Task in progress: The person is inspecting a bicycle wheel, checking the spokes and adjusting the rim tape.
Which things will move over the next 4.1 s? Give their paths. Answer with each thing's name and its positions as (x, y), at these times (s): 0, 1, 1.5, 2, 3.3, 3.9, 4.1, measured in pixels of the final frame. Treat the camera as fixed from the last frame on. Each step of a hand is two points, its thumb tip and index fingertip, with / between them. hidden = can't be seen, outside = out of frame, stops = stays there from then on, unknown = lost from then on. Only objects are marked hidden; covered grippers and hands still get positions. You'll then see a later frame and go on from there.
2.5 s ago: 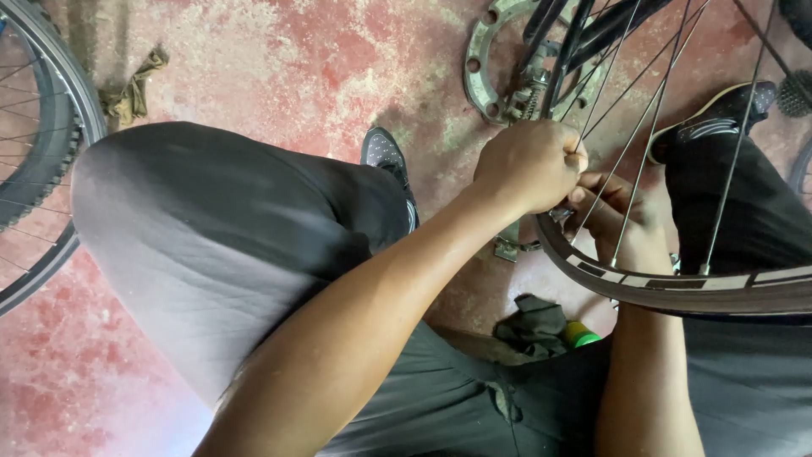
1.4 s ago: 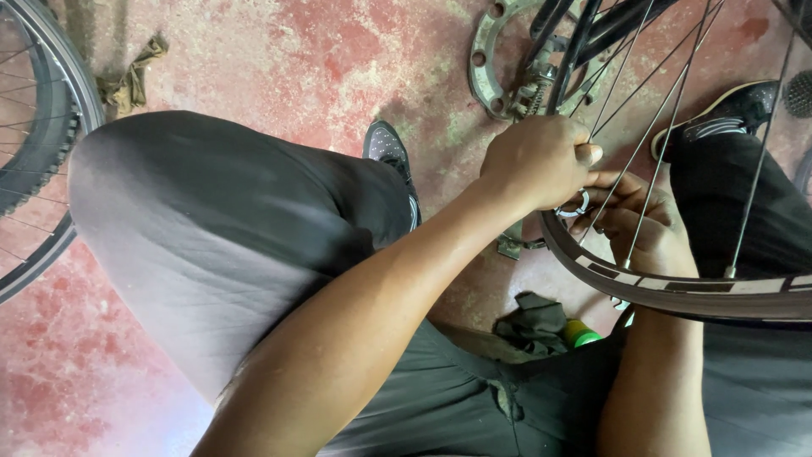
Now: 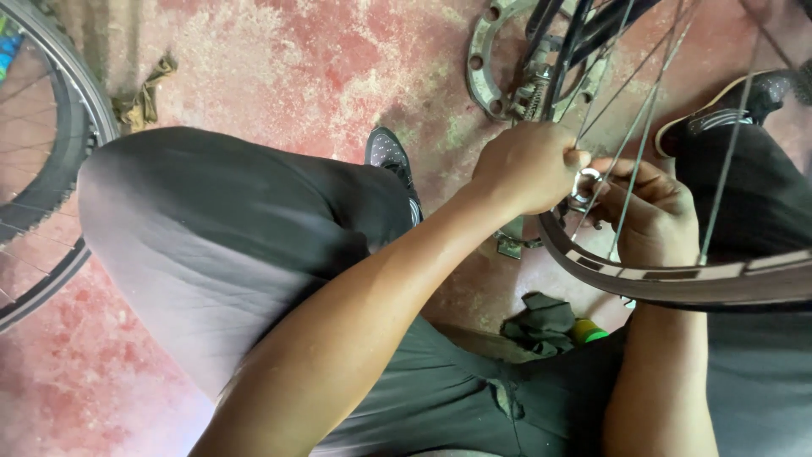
bicycle wheel with blue rim tape: (691, 152) (711, 179) (713, 183) (665, 179) (623, 158) (599, 149) (526, 137)
round metal spoke wrench: (585, 187) (642, 188) (595, 184) hidden hidden hidden hidden
left hand: (576, 158)/(561, 172) (586, 135)/(585, 135) (589, 136)/(590, 140) (578, 140)/(576, 152) (601, 146)/(577, 168) (588, 146)/(567, 153) (495, 133)/(482, 135)
right hand: (605, 183)/(600, 167) (645, 173)/(635, 163) (595, 183)/(605, 170) (609, 173)/(618, 168) (628, 175)/(643, 176) (576, 202)/(596, 193) (574, 216)/(593, 194)

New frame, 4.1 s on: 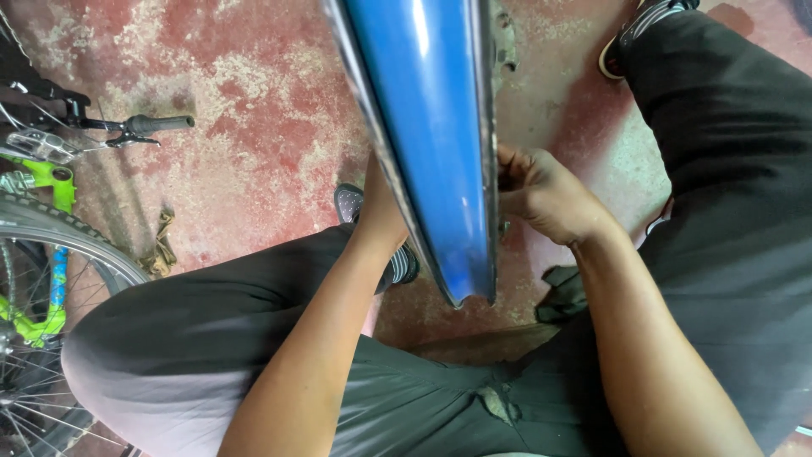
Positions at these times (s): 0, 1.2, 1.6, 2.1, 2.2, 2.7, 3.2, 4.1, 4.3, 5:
bicycle wheel with blue rim tape: (434, 146) (413, 143) (395, 138) (421, 136) (425, 136) (450, 137) (469, 140) (471, 141) (462, 140) (420, 136)
round metal spoke wrench: hidden hidden (472, 211) (494, 198) (500, 187) (529, 133) hidden hidden hidden hidden
left hand: (404, 157)/(395, 164) (429, 155)/(428, 135) (437, 149)/(444, 118) (465, 169)/(458, 133) (462, 168)/(457, 136) (448, 160)/(451, 149) (452, 154)/(461, 169) (450, 153)/(456, 156) (456, 153)/(454, 178) (417, 158)/(419, 170)
right hand: (464, 214)/(471, 187) (480, 215)/(469, 195) (477, 226)/(465, 193) (451, 225)/(468, 197) (464, 219)/(471, 200) (518, 140)/(528, 127) (498, 147)/(510, 140) (493, 171)/(497, 164) (470, 192)/(474, 174) (466, 211)/(466, 199)

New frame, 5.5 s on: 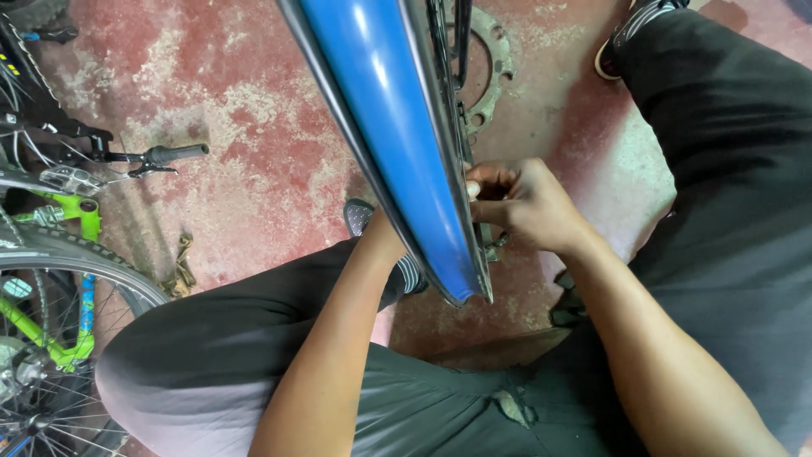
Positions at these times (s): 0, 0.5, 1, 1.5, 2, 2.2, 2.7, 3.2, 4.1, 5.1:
bicycle wheel with blue rim tape: (403, 146) (434, 145) (446, 149) (477, 150) (460, 153) (459, 154) (445, 151) (433, 150) (429, 148) (441, 144)
left hand: (413, 182)/(418, 188) (410, 186)/(418, 187) (440, 151)/(453, 152) (417, 135)/(428, 127) (449, 167)/(459, 172) (454, 169)/(460, 186) (458, 171)/(453, 187) (460, 172)/(457, 184) (460, 172)/(461, 176) (458, 175)/(461, 169)
right hand: (462, 216)/(459, 204) (462, 216)/(472, 209) (494, 162)/(499, 150) (490, 165)/(492, 165) (490, 172)/(492, 175) (483, 170)/(490, 180) (475, 200)/(477, 204) (473, 212)/(475, 211) (467, 223)/(466, 215) (472, 221)/(476, 219)

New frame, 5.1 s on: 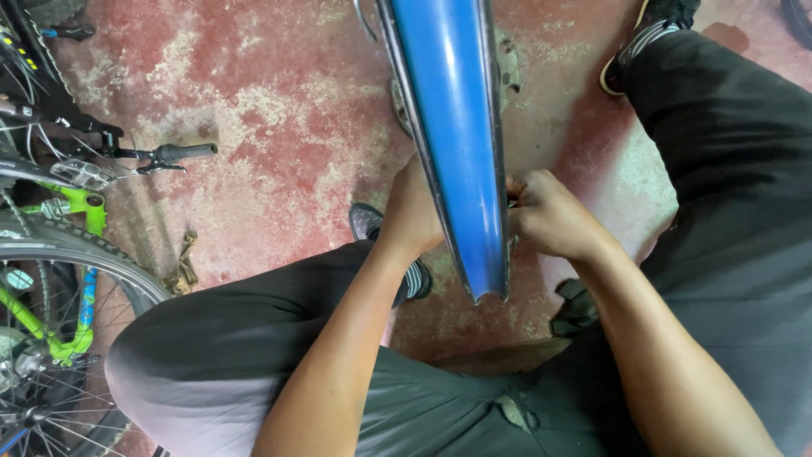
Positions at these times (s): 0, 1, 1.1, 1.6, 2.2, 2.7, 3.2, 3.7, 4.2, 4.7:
bicycle wheel with blue rim tape: (457, 146) (465, 146) (471, 146) (461, 150) (480, 153) (480, 152) (474, 152) (463, 154) (493, 155) (456, 152)
left hand: (473, 177)/(475, 172) (472, 178)/(473, 163) (475, 175)/(473, 159) (478, 165)/(453, 145) (452, 148)/(455, 167) (416, 118)/(441, 158) (448, 132)/(450, 149) (453, 128)/(458, 146) (435, 105)/(453, 114) (473, 154)/(475, 162)
right hand: (483, 223)/(487, 222) (484, 224)/(486, 221) (486, 224)/(488, 220) (518, 162)/(519, 153) (524, 155)/(525, 152) (526, 157)/(524, 153) (522, 162)/(520, 158) (518, 161)/(519, 158) (525, 169)/(521, 167) (518, 163)/(518, 159)

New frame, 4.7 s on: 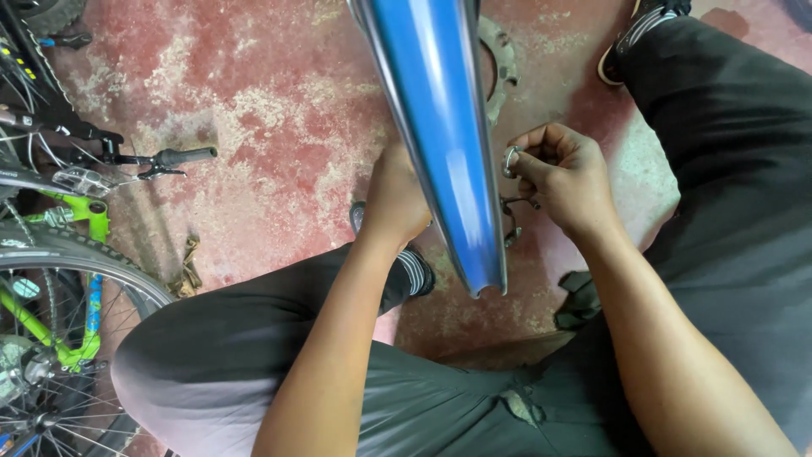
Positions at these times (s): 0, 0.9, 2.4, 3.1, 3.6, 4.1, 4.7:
bicycle wheel with blue rim tape: (447, 146) (448, 147) (453, 149) (459, 150) (461, 148) (422, 146) (425, 144)
left hand: (464, 147)/(466, 155) (460, 148)/(463, 167) (451, 150)/(449, 179) (410, 182)/(409, 199) (413, 188)/(411, 205) (421, 189)/(419, 206) (428, 187)/(425, 203)
right hand: (512, 156)/(513, 153) (511, 156)/(511, 153) (508, 158)/(508, 155) (506, 164)/(503, 158) (478, 180)/(483, 181) (482, 198)/(479, 182) (484, 193)/(482, 196)

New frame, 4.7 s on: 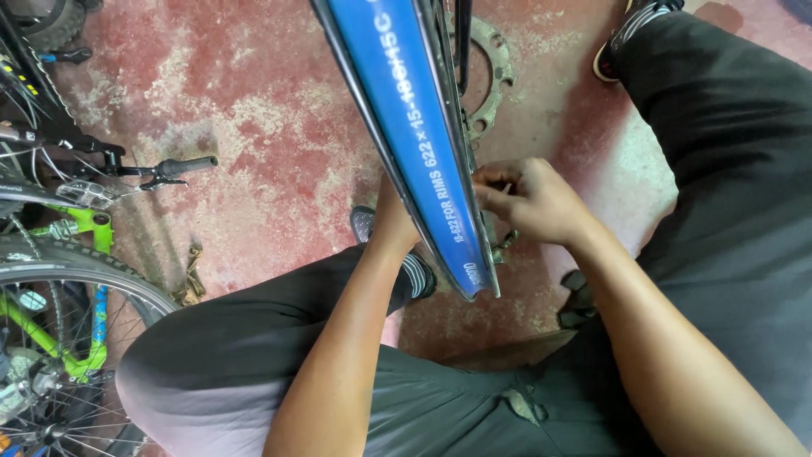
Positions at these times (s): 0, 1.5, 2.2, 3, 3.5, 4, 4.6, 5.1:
bicycle wheel with blue rim tape: (421, 146) (449, 143) (460, 143) (455, 146) (465, 148) (465, 149) (435, 149) (439, 150)
left hand: (426, 188)/(423, 205) (425, 188)/(422, 204) (450, 162)/(444, 190) (456, 165)/(442, 193) (458, 175)/(453, 197) (451, 181)/(459, 193) (446, 148)/(452, 191) (461, 167)/(462, 187)
right hand: (479, 195)/(477, 197) (487, 210)/(485, 186) (488, 202)/(484, 202) (467, 189)/(482, 210) (502, 158)/(500, 160) (498, 163)/(497, 166) (493, 166)/(489, 162) (495, 165)/(492, 160)

